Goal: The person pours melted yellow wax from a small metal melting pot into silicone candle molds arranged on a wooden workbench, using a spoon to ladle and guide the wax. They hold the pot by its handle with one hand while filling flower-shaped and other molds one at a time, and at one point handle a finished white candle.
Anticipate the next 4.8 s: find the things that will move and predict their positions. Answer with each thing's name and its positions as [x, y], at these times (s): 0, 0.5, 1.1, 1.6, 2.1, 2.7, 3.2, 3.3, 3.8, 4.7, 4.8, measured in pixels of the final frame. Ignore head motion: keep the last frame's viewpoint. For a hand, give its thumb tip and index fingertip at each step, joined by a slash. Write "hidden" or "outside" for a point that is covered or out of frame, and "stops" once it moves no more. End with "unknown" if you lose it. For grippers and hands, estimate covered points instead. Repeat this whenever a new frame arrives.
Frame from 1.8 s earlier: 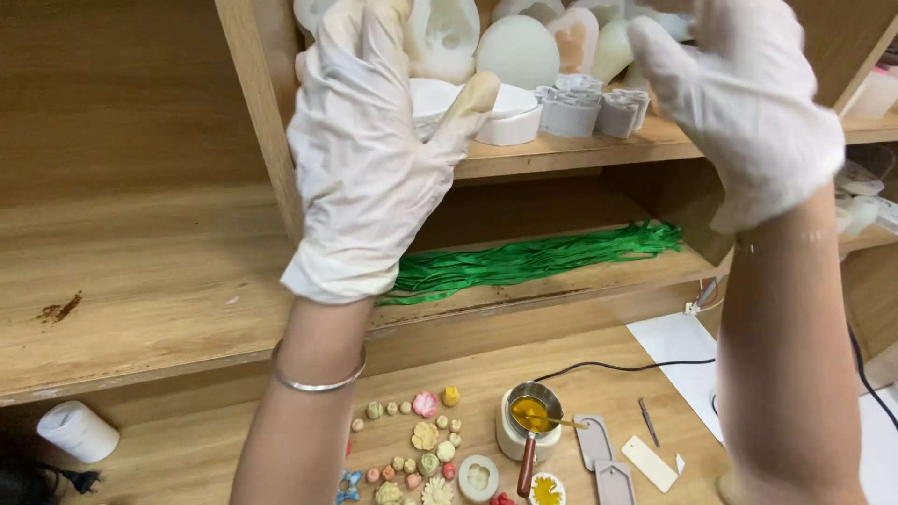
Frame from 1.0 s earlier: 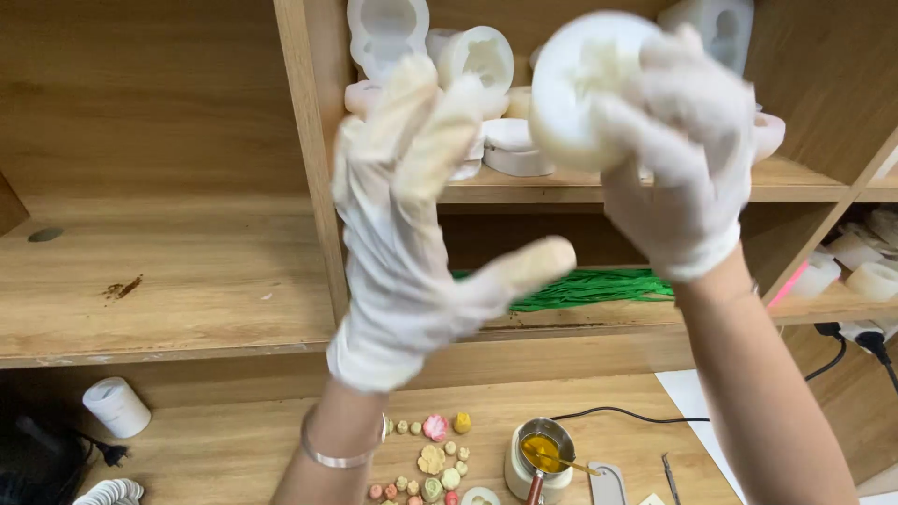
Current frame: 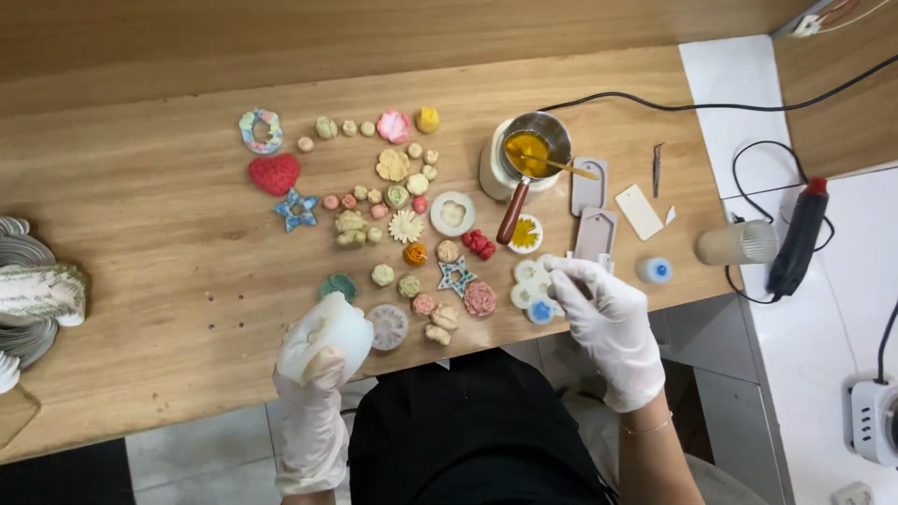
round white silicone mold: [327, 338] [285, 339] [289, 329] [344, 327] [347, 310] [353, 281] [351, 279] [353, 278] [355, 278] stops
long gold spoon: [558, 166] [558, 166] [537, 171] [527, 142] [541, 141] [542, 145] [546, 135] stops
left hand: [337, 352]/[324, 304] [324, 354]/[282, 305] [321, 339]/[260, 295] [376, 326]/[316, 298] [383, 307]/[320, 281] [388, 279]/[327, 249] [386, 278]/[327, 249] [387, 278]/[328, 247] [389, 277]/[332, 248] stops

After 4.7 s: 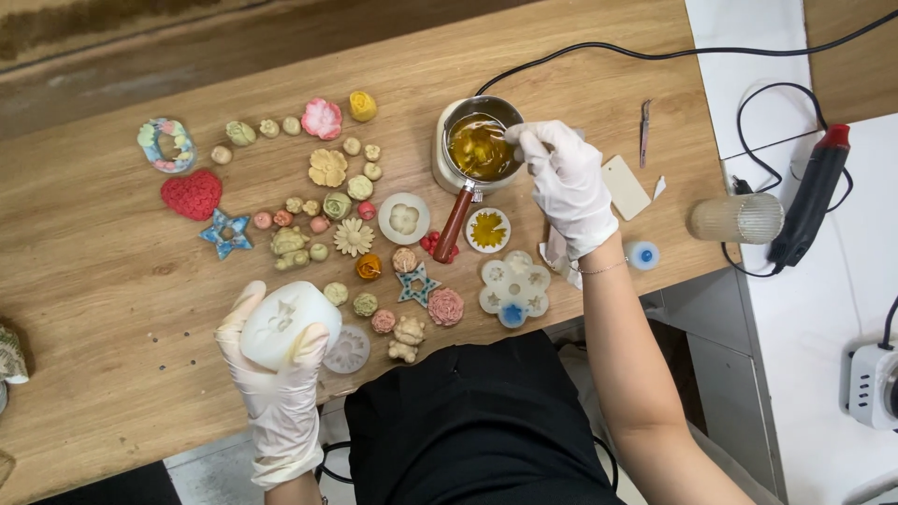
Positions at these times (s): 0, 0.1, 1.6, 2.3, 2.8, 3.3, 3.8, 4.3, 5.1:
round white silicone mold: [289, 324] [290, 323] [295, 319] [343, 304] [270, 319] [191, 294] [221, 289] stops
long gold spoon: [500, 136] [502, 141] [501, 159] [490, 157] [487, 159] [494, 175] [520, 174] [483, 188] [520, 163]
left hand: [326, 329]/[258, 294] [326, 329]/[257, 294] [330, 325]/[262, 289] [390, 315]/[299, 269] [316, 304]/[265, 303] [230, 278]/[170, 293] [249, 313]/[175, 309] [439, 244]/[419, 219] [446, 198]/[473, 233]
right hand: [524, 141]/[514, 140] [524, 134]/[518, 134] [519, 168]/[515, 164] [537, 172]/[522, 164] [534, 184]/[518, 173] [529, 190]/[522, 181] [550, 208]/[541, 191] [516, 201]/[504, 191] [555, 191]/[540, 180]

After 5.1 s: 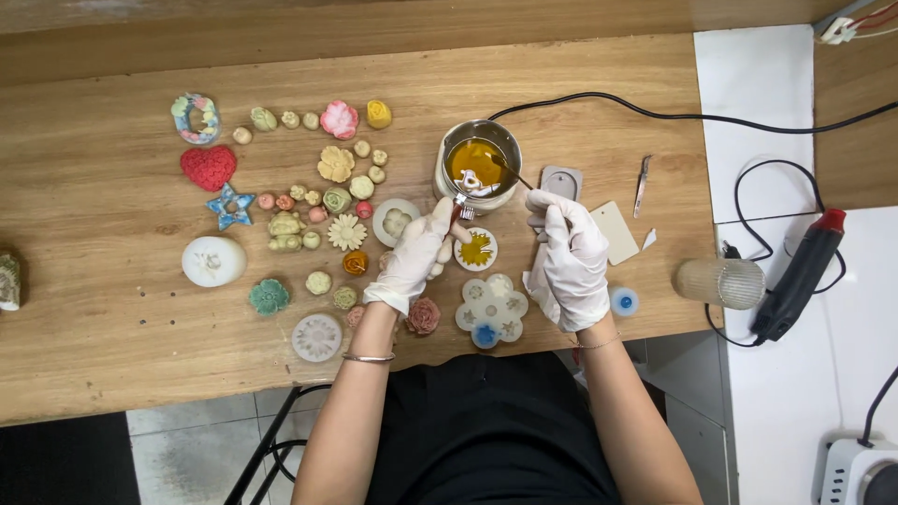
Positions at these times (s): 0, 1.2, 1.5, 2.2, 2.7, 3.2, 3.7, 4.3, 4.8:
left hand: [444, 202]/[466, 240] [447, 210]/[452, 249] [447, 206]/[452, 246] [449, 196]/[457, 236] [453, 197]/[462, 237] [455, 198]/[460, 238] [462, 205]/[463, 242] stops
right hand: [548, 210]/[536, 198] [564, 213]/[549, 205] [560, 213]/[547, 205] [573, 202]/[557, 188] [583, 196]/[561, 188] [565, 206]/[553, 196] [550, 229]/[529, 202] [580, 193]/[556, 187] [582, 184]/[554, 184]

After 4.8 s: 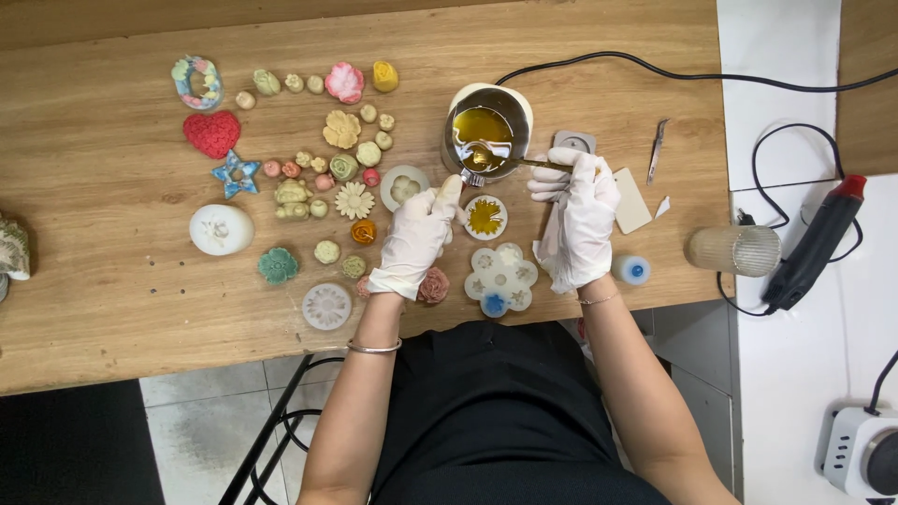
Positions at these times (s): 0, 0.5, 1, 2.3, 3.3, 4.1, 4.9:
small metal melting pot with wooden handle: [487, 133] [479, 136] [427, 148] [289, 177] [346, 169] [311, 166] [379, 165]
long gold spoon: [525, 161] [514, 163] [467, 170] [414, 199] [406, 184] [420, 190] [399, 193]
left hand: [457, 181]/[459, 220] [448, 186]/[453, 224] [404, 204]/[413, 240] [278, 231]/[306, 264] [333, 231]/[347, 255] [300, 223]/[324, 254] [352, 220]/[373, 253]
right hand: [588, 158]/[558, 158] [576, 154]/[547, 157] [532, 159]/[504, 161] [431, 199]/[428, 196] [451, 166]/[431, 170] [453, 184]/[441, 186] [436, 210]/[426, 198]

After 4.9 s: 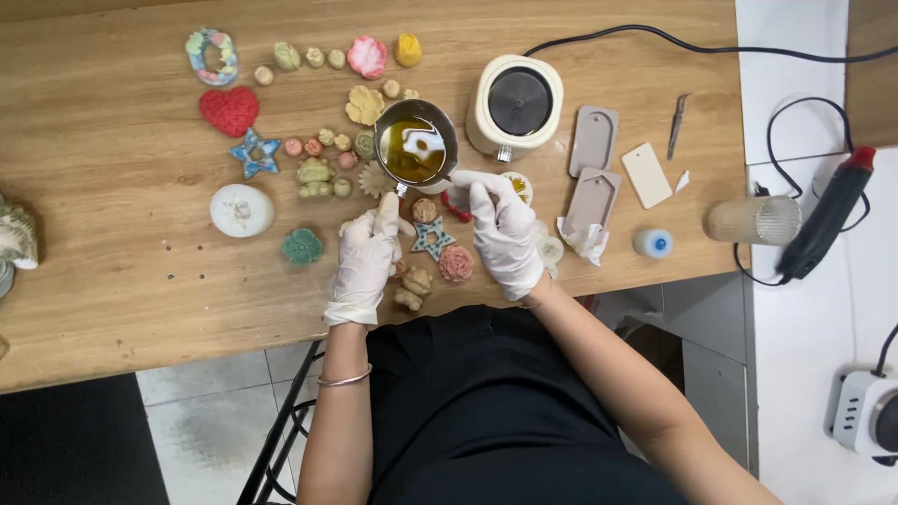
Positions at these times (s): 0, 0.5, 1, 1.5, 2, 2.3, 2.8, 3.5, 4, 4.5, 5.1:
small metal melting pot with wooden handle: [415, 142] [427, 141] [422, 145] [382, 146] [342, 150] [356, 147] [385, 146] [359, 145] [346, 150] [373, 145] [371, 142]
long gold spoon: [443, 168] [469, 163] [464, 166] [472, 158] [450, 167] [448, 155] [436, 160] [466, 154] [442, 168] [428, 157] [464, 154]
left hand: [391, 198]/[408, 233] [403, 197]/[417, 235] [401, 202]/[413, 237] [367, 200]/[384, 235] [331, 205]/[355, 239] [345, 207]/[366, 238] [368, 204]/[384, 237] [346, 201]/[366, 234] [336, 205]/[359, 240] [359, 204]/[378, 238] [355, 198]/[375, 232]
right hand: [484, 183]/[470, 173] [516, 157]/[492, 160] [519, 154]/[494, 160] [534, 147]/[508, 151] [482, 165]/[471, 171] [488, 166]/[473, 165] [484, 146]/[464, 152] [523, 143]/[500, 148] [459, 177]/[457, 177] [476, 145]/[456, 152] [526, 142]/[500, 149]

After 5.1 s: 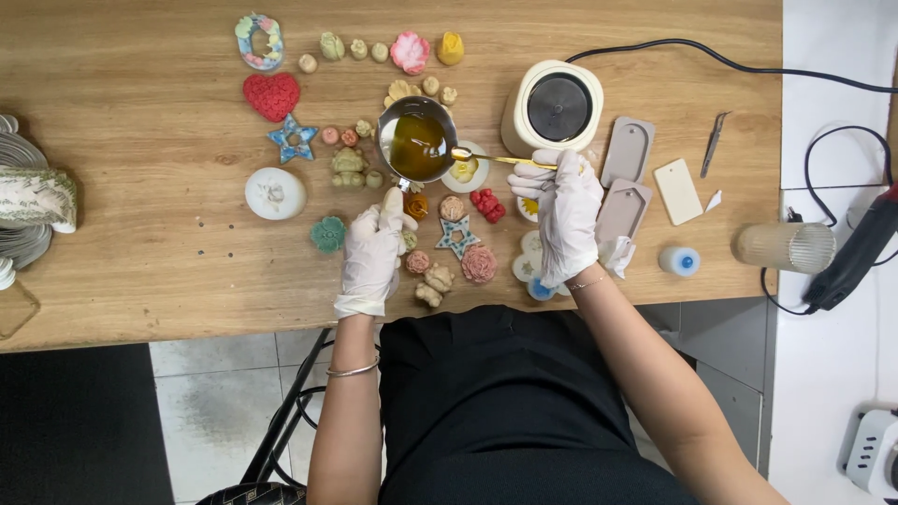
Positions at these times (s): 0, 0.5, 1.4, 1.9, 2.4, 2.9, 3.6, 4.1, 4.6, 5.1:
small metal melting pot with wooden handle: [417, 139] [383, 139] [431, 142] [402, 137] [399, 139] [437, 137] [420, 136] [364, 135] [386, 145] [426, 136]
long gold spoon: [505, 159] [487, 172] [482, 163] [506, 165] [490, 164] [490, 157] [493, 159] [492, 163] [479, 167] [475, 166]
left hand: [396, 192]/[410, 227] [366, 196]/[387, 232] [409, 198]/[421, 232] [385, 192]/[401, 228] [383, 197]/[397, 229] [414, 193]/[424, 227] [405, 196]/[417, 223] [354, 196]/[372, 226] [366, 201]/[380, 233] [399, 192]/[407, 225]
right hand: [570, 152]/[542, 156] [543, 151]/[523, 164] [544, 149]/[516, 156] [568, 155]/[541, 160] [549, 145]/[528, 159] [543, 149]/[515, 156] [563, 154]/[537, 158] [547, 158]/[527, 165] [555, 168]/[524, 170] [530, 161]/[502, 165]

